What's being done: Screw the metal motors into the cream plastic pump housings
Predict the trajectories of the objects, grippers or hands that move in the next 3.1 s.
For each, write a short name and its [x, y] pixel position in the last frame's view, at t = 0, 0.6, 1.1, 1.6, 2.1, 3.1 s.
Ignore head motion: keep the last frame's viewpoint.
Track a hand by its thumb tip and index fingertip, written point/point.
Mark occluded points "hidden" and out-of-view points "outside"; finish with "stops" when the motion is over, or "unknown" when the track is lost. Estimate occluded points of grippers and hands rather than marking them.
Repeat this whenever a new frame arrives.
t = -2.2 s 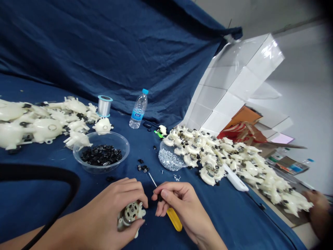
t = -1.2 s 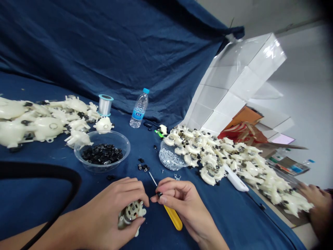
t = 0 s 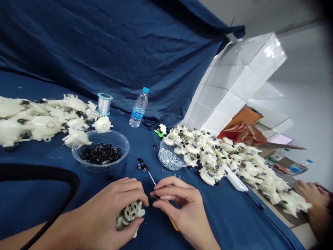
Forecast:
small black rubber mount: [157, 197] [156, 196] [156, 196] [149, 206] [143, 209] [143, 211]
left hand: [134, 218]/[147, 212] [134, 218]/[147, 211] [135, 217]/[149, 209] [134, 222]/[147, 203] [135, 228]/[142, 214] [137, 226]/[137, 217]
right hand: [152, 201]/[153, 198] [154, 199]/[152, 196] [157, 194]/[152, 195] [146, 216]/[146, 206] [143, 208]/[140, 215] [175, 177]/[174, 175]

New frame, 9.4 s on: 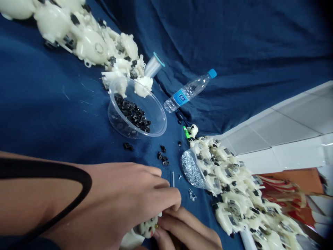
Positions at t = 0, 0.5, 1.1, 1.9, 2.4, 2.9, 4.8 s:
cream pump housing with metal motor: hidden [137, 230] [133, 230] [138, 237] [133, 242] [130, 244] [130, 240]
yellow-handled screwdriver: [175, 215] [175, 215] [175, 215] [175, 215] outside outside [197, 232]
small silver screw: hidden [155, 227] [158, 228] [163, 229] hidden hidden hidden

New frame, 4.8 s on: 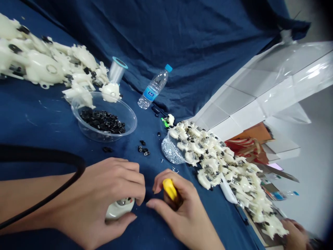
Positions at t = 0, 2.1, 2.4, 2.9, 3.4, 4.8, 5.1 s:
cream pump housing with metal motor: [120, 207] [120, 211] [121, 211] [123, 212] [126, 209] stops
yellow-handled screwdriver: [169, 188] [179, 181] [180, 182] [177, 189] [174, 191] [172, 191] [178, 189]
left hand: [133, 208]/[143, 210] [134, 211]/[126, 217] [132, 214]/[122, 217] [133, 211]/[133, 209] [132, 210]/[144, 195] [133, 210]/[147, 190] [132, 211]/[148, 190]
right hand: [151, 195]/[159, 196] [175, 188]/[185, 160] [183, 184]/[187, 173] [181, 190]/[169, 198] [177, 196]/[180, 203] [172, 192]/[185, 215] [173, 199]/[172, 190]

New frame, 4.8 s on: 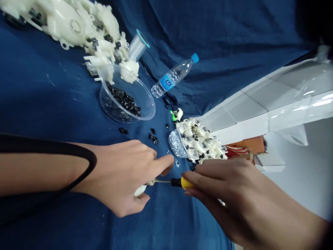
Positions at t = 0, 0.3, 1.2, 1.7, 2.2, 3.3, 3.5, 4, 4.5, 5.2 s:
cream pump housing with metal motor: [142, 189] [142, 188] [142, 188] [144, 186] [144, 186] [145, 184] stops
yellow-handled screwdriver: [187, 183] [191, 181] [191, 182] [188, 175] [187, 182] [190, 182] [187, 179] [188, 180] stops
left hand: [146, 192]/[160, 176] [146, 192]/[162, 177] [145, 192]/[163, 174] [145, 191]/[163, 172] [147, 191]/[163, 171] [147, 191]/[165, 168] stops
right hand: [191, 184]/[200, 205] [186, 189]/[185, 181] [189, 187]/[186, 185] [178, 179]/[184, 189] [190, 184]/[184, 191] [187, 186]/[182, 179] [196, 184]/[181, 183] [182, 187]/[181, 176] [181, 179]/[195, 198] [178, 183]/[187, 197]

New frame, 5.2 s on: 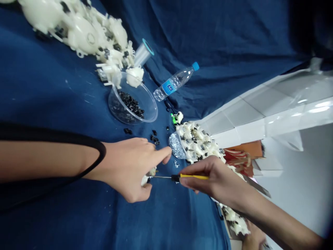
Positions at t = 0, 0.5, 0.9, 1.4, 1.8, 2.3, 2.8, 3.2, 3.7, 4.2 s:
yellow-handled screwdriver: [185, 178] [183, 177] [184, 174] [182, 172] [184, 174] [184, 174] [181, 174] [183, 173] [181, 169] [182, 168]
right hand: [177, 180]/[184, 192] [188, 180]/[174, 178] [176, 177]/[179, 181] [179, 174]/[180, 184] [182, 185]/[177, 169] [179, 174]/[185, 188] [188, 178]/[180, 188] [172, 169]/[179, 180] [176, 172]/[184, 175] [171, 168]/[178, 172]

